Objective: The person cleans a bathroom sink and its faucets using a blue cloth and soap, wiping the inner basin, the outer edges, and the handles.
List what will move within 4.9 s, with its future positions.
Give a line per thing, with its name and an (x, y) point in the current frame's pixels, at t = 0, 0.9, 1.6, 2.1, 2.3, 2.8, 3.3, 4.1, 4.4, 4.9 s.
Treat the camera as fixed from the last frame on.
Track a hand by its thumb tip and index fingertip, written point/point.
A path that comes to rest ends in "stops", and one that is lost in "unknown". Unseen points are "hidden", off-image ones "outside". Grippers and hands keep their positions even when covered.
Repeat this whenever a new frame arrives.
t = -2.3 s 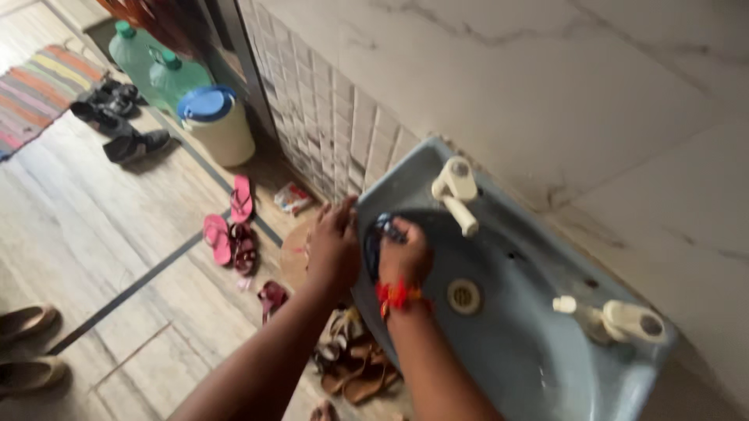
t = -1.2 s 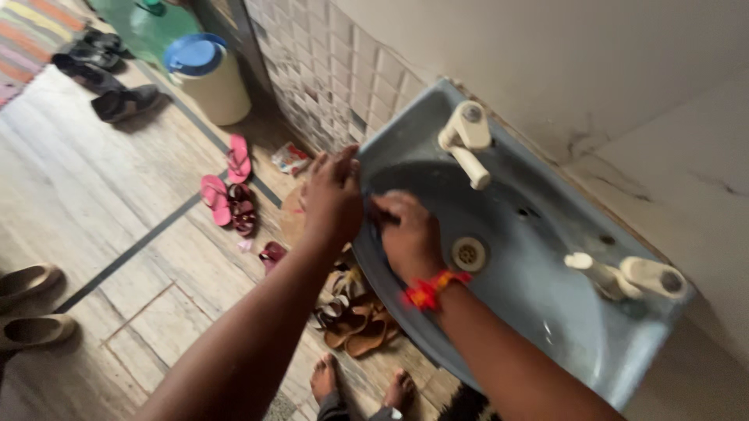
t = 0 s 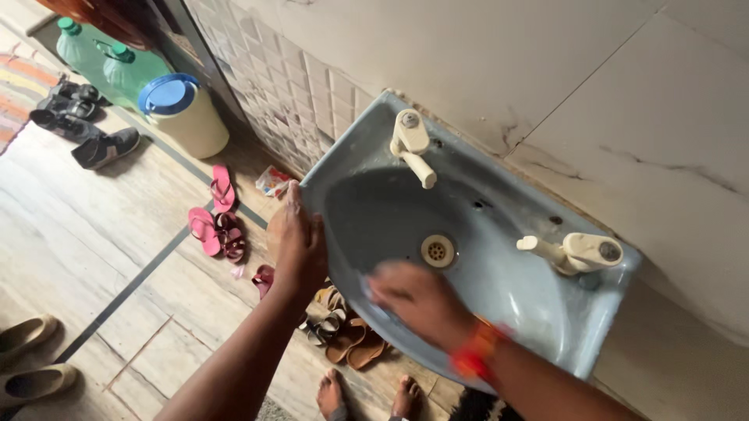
blue cloth: (370, 289) (364, 190) (334, 222) (345, 231) (341, 213) (482, 367) (460, 342) (430, 310) (530, 354) (501, 327)
left hand: (318, 219)/(292, 186) (316, 217)/(293, 184) (316, 213)/(298, 182) (310, 210)/(296, 177) (306, 209)/(298, 179) (336, 230)/(326, 193) (315, 229)/(314, 179) (318, 227)/(314, 184) (404, 324)/(401, 291) (419, 336)/(416, 319)
right hand: (380, 294)/(382, 300) (362, 175)/(375, 172) (342, 229)/(337, 219) (346, 229)/(344, 218) (341, 214)/(341, 202) (476, 360)/(471, 341) (451, 368)/(467, 359) (428, 305)/(437, 315) (541, 373)/(516, 357) (505, 329)/(513, 325)

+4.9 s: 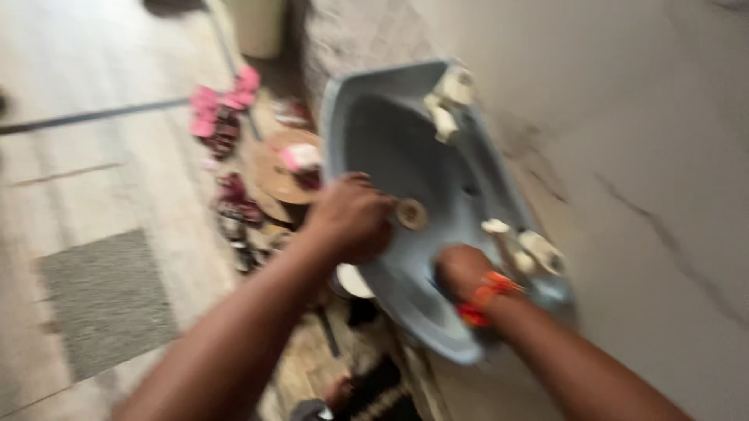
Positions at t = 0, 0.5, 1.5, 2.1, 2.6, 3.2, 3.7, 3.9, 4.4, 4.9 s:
blue cloth: (439, 276) (434, 314) (461, 262) (425, 234) (453, 245) (464, 251) (454, 249) (459, 254) (424, 273) (552, 358)
left hand: (383, 224)/(386, 215) (389, 219)/(406, 201) (427, 215)/(437, 242) (406, 192)/(441, 203) (444, 220)/(459, 202) (454, 228)/(457, 225) (452, 224)/(455, 222) (445, 215)/(452, 221) (451, 213)/(449, 208) (528, 289)/(524, 288)
right hand: (442, 279)/(450, 279) (435, 306)/(431, 309) (441, 264)/(445, 257) (427, 246)/(437, 221) (456, 231)/(461, 216) (469, 248)/(478, 222) (458, 253)/(468, 235) (461, 249)/(464, 232) (443, 262)/(439, 247) (583, 362)/(562, 338)

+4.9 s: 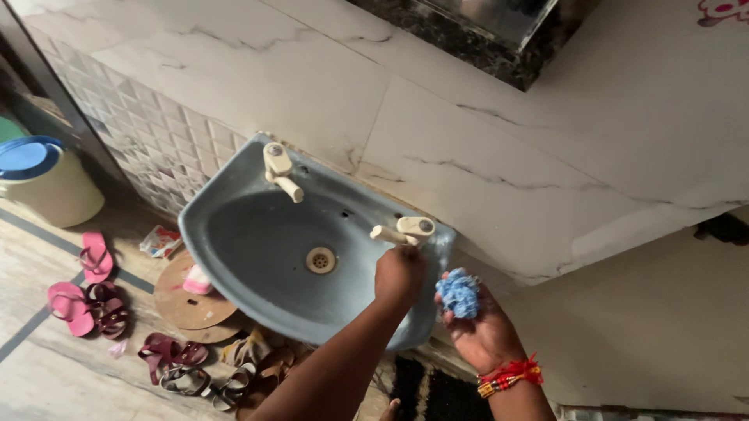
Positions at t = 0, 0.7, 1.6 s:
blue cloth: (459, 294) (347, 310) (240, 242)
left hand: (420, 259)/(419, 259) (182, 228)/(151, 217) (190, 223)/(171, 212)
right hand: (475, 283)/(456, 276) (344, 309)/(335, 298) (235, 244)/(224, 235)

